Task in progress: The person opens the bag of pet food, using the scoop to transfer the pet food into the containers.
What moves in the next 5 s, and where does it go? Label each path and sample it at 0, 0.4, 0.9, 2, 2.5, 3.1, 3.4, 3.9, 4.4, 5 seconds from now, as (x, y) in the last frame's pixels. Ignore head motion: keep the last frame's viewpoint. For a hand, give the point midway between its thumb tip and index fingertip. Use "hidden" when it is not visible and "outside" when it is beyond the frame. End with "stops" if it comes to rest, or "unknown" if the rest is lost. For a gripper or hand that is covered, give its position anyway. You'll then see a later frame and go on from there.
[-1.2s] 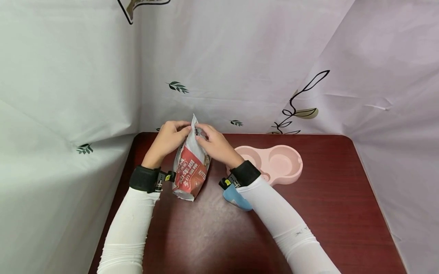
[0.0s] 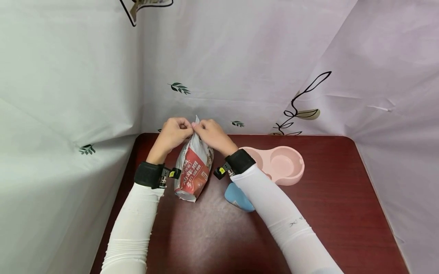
right hand: (197, 129) (196, 129) (196, 129) (197, 131) (198, 131) (195, 129) (198, 131) (200, 127) (199, 135) (201, 137)

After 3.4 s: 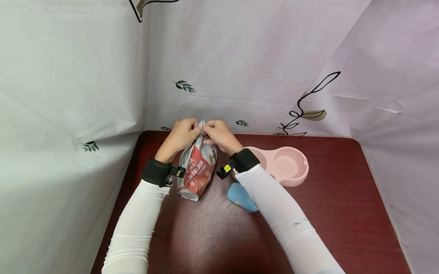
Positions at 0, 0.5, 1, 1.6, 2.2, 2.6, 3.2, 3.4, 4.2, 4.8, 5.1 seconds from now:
left hand: (196, 130) (198, 130) (198, 136) (198, 135) (195, 134) (198, 133) (198, 139) (199, 138) (186, 138) (177, 137) (186, 139)
right hand: (203, 130) (204, 126) (204, 134) (205, 137) (204, 137) (201, 134) (202, 137) (201, 135) (214, 145) (222, 146) (227, 157)

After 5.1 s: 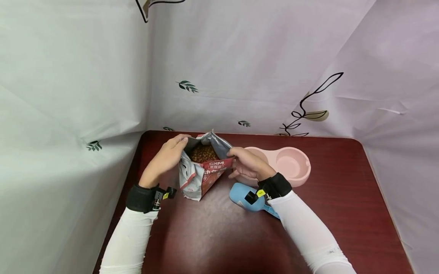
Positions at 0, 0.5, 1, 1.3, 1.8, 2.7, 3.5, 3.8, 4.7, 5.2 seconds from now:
red and white pet food bag: (204, 164) (196, 159) (196, 152) (197, 154) stops
blue plastic scoop: (254, 201) (254, 201) (254, 201) (254, 201) (254, 201) (254, 201) (264, 206) (265, 207) (262, 208) (260, 212)
left hand: (189, 138) (190, 138) (200, 131) (209, 141) (216, 148) stops
right hand: (229, 157) (220, 160) (214, 160) (221, 166) (229, 173) (275, 211) (271, 212) (271, 212) (269, 211) (264, 218)

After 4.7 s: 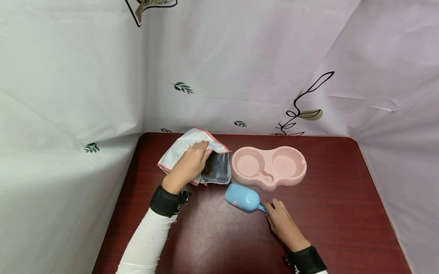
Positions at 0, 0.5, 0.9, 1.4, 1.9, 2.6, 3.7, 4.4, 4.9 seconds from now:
blue plastic scoop: (249, 201) (246, 205) (246, 205) (251, 198) (251, 197) (258, 189) (227, 173) (219, 171) (217, 169)
right hand: (265, 210) (260, 217) (261, 217) (264, 216) (265, 215) (276, 205) (238, 182) (226, 179) (222, 179)

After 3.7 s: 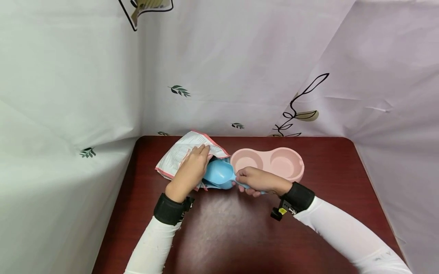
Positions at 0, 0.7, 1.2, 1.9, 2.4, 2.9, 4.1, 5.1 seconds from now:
blue plastic scoop: (226, 176) (219, 174) (216, 173) (216, 172) (218, 174) (222, 176) (265, 179) (264, 166)
right hand: (236, 184) (224, 181) (221, 182) (219, 181) (223, 184) (230, 185) (281, 187) (277, 174)

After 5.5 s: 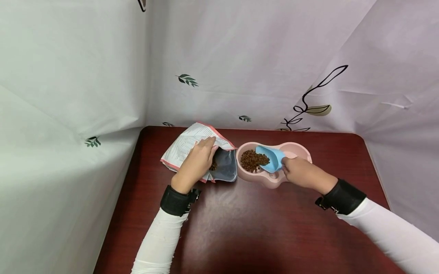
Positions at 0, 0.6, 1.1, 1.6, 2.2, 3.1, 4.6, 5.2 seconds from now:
blue plastic scoop: (274, 161) (284, 155) (265, 172) (234, 170) (228, 167) (222, 165) (227, 168) (230, 169)
right hand: (287, 169) (297, 167) (284, 185) (248, 178) (235, 173) (226, 173) (234, 177) (241, 180)

